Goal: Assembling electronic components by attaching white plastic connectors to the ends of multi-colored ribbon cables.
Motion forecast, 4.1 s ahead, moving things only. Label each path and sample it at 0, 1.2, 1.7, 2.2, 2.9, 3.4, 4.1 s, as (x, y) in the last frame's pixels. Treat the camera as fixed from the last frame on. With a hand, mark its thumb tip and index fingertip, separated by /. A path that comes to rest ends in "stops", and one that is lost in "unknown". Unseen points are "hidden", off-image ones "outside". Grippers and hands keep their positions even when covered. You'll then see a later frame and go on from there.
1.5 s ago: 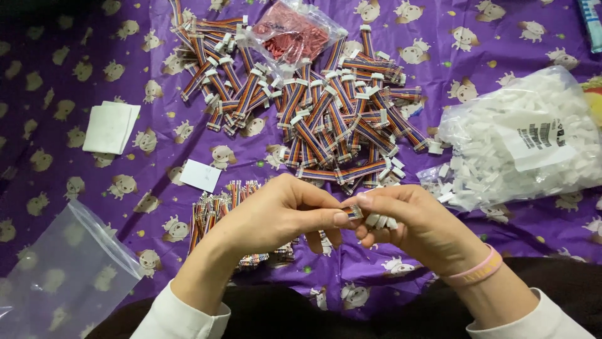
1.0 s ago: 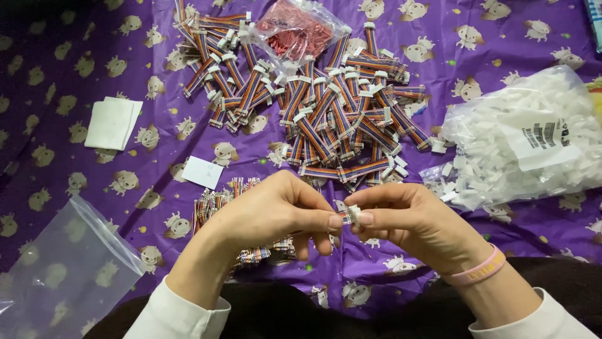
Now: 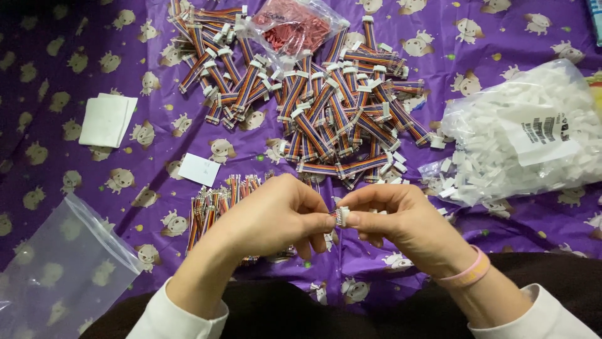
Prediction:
multi-colored ribbon cable: (334, 218) (337, 204) (337, 200) hidden hidden hidden hidden
multi-colored ribbon cable: hidden hidden hidden hidden (355, 165) (347, 150) (329, 181)
white plastic connector: (344, 217) (346, 205) (345, 204) hidden hidden hidden hidden
left hand: (330, 226)/(323, 242) (332, 213)/(333, 226) (335, 209)/(328, 223) (316, 192)/(306, 192) (351, 191)/(346, 189) (367, 190)/(369, 186) (321, 148)/(341, 143)
right hand: (350, 222)/(341, 211) (350, 213)/(343, 202) (348, 212)/(341, 201) (368, 174)/(358, 175) (351, 207)/(343, 209) (359, 199)/(351, 199) (346, 222)/(343, 229)

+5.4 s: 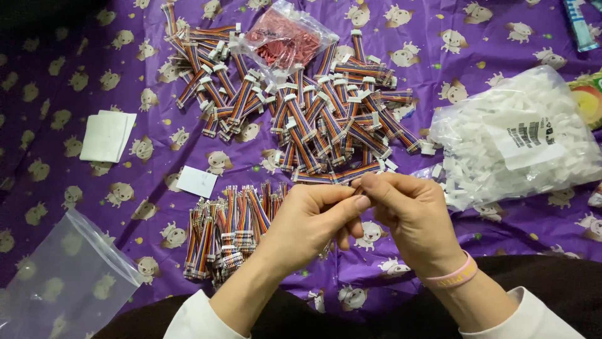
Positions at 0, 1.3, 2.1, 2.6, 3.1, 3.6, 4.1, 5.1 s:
multi-colored ribbon cable: (346, 205) (347, 218) (333, 229) (328, 225) (331, 224) (332, 225) (332, 222) (329, 212)
white plastic connector: hidden (362, 213) (356, 219) (353, 220) (351, 222) (353, 223) (352, 222) (346, 218)
left hand: (362, 202)/(369, 216) (352, 222)/(358, 231) (341, 236)/(340, 249) (338, 236)/(334, 251) (337, 236)/(333, 251) (337, 237)/(330, 251) (336, 234)/(332, 249) (334, 226)/(332, 245)
right hand: (373, 183)/(360, 185) (368, 218)/(348, 181) (368, 222)/(352, 211) (365, 225)/(348, 213) (362, 224)/(347, 214) (362, 227)/(348, 216) (360, 226)/(348, 214) (350, 224)/(343, 214)

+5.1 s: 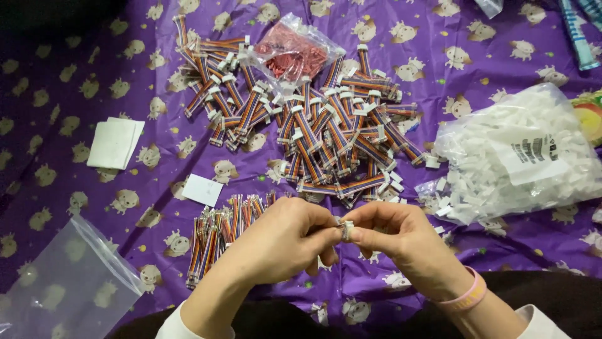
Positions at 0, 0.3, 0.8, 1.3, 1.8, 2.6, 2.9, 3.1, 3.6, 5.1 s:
multi-colored ribbon cable: (337, 229) (335, 229) (344, 221) (342, 226) (340, 223) (344, 220) (315, 126) stops
multi-colored ribbon cable: hidden hidden hidden hidden hidden hidden hidden hidden (331, 199) (343, 241)
white plastic connector: (348, 231) (352, 223) (355, 222) (352, 221) (350, 225) (352, 219) hidden hidden hidden hidden
left hand: (337, 239)/(334, 258) (335, 216)/(336, 237) (345, 230)/(348, 241) (343, 234)/(338, 255) (338, 232)/(326, 252) (338, 223)/(333, 233) (296, 191)/(286, 186) (322, 231)/(291, 235) (332, 222)/(325, 238) (366, 232)/(377, 242)
right hand: (352, 237)/(345, 226) (357, 229)/(349, 217) (362, 227)/(353, 214) (357, 229)/(349, 217) (354, 232)/(346, 220) (359, 226)/(352, 214) (407, 157)/(403, 140) (395, 165)/(385, 154) (337, 240)/(330, 261) (366, 211)/(352, 219)

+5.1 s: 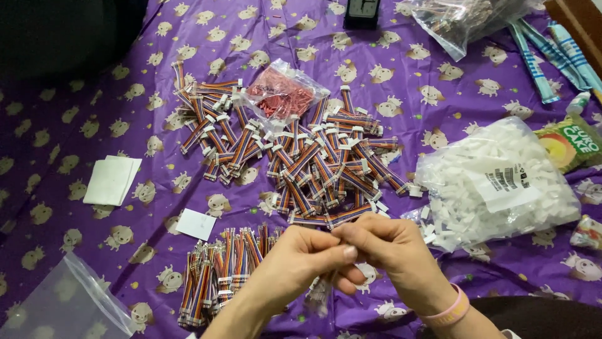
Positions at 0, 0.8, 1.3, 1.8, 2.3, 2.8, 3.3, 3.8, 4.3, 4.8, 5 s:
multi-colored ribbon cable: (331, 264) (333, 241) (333, 248) (336, 265) (333, 268) (332, 271) (330, 266) (329, 262) (331, 257) (328, 265) (329, 255)
white plastic connector: hidden (343, 234) (343, 246) (351, 256) (347, 263) (345, 268) (341, 263) (339, 261) (340, 256) (341, 256) (342, 251)
left hand: (351, 253)/(361, 263) (332, 247)/(341, 257) (337, 253)/(346, 261) (333, 273)/(331, 287) (333, 275)/(329, 290) (330, 279)/(324, 293) (331, 273)/(326, 289) (327, 271)/(324, 288) (334, 259)/(329, 275) (332, 253)/(331, 277) (326, 267)/(323, 287)
right hand: (351, 235)/(339, 242) (356, 242)/(339, 221) (352, 247)/(334, 233) (356, 266)/(349, 250) (354, 273)/(340, 258) (352, 275)/(339, 262) (348, 266)/(335, 256) (345, 265)/(335, 256) (343, 262)/(335, 253) (346, 261)/(335, 252) (348, 255)/(338, 244)

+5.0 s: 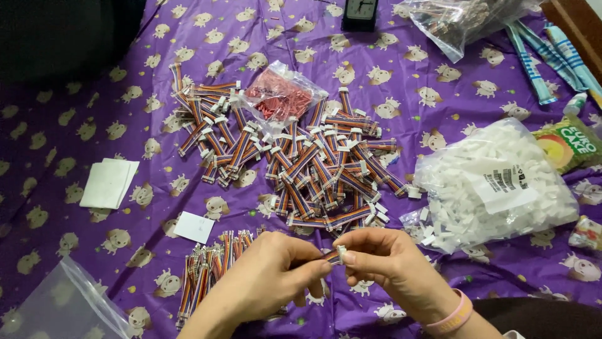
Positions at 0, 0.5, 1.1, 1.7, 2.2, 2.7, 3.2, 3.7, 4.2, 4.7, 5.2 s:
multi-colored ribbon cable: hidden hidden hidden hidden hidden (276, 252) (305, 266) (315, 215) (315, 224) (328, 264) (333, 272)
left hand: (325, 271)/(322, 291) (319, 267)/(311, 277) (326, 263)/(318, 283) (323, 250)/(309, 273) (259, 259)/(265, 258) (254, 264)/(264, 263) (302, 271)/(309, 267) (298, 220)/(299, 237) (317, 212)/(331, 211) (351, 245)/(363, 251) (352, 260)/(362, 260)
right hand: (347, 258)/(337, 247) (340, 264)/(329, 253) (340, 260)/(331, 252) (338, 251)/(329, 242) (376, 205)/(364, 199) (318, 257)/(307, 254) (315, 270)/(317, 287) (344, 246)/(344, 256) (329, 261)/(322, 266) (353, 236)/(343, 235) (351, 247)/(347, 243)

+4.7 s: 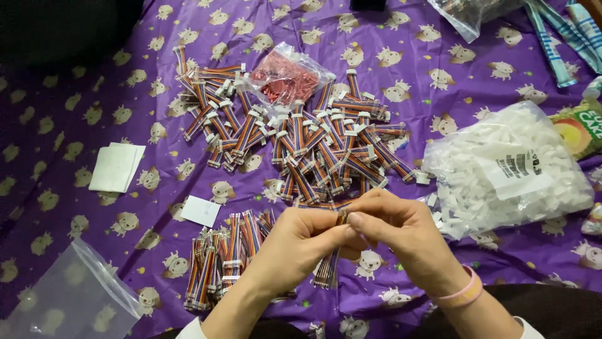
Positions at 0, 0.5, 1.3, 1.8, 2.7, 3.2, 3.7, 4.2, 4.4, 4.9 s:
multi-colored ribbon cable: (331, 250) (337, 258) (339, 268) (335, 214) (336, 252) (332, 253) stops
white plastic connector: hidden hidden hidden (362, 217) (344, 251) (347, 247) (345, 250) (343, 248) stops
left hand: (355, 231)/(368, 237) (356, 246)/(366, 246) (362, 245)/(372, 255) (336, 218)/(348, 219) (335, 261)/(338, 271) (327, 261)/(328, 270) (330, 261)/(325, 274) stops
right hand: (357, 222)/(347, 221) (355, 233)/(351, 228) (354, 226)/(340, 229) (374, 224)/(351, 182) (348, 251)/(328, 240) (354, 245)/(340, 237) (355, 252)/(338, 241) (353, 250)/(339, 238) (352, 247)/(337, 236) (348, 248)/(335, 238)

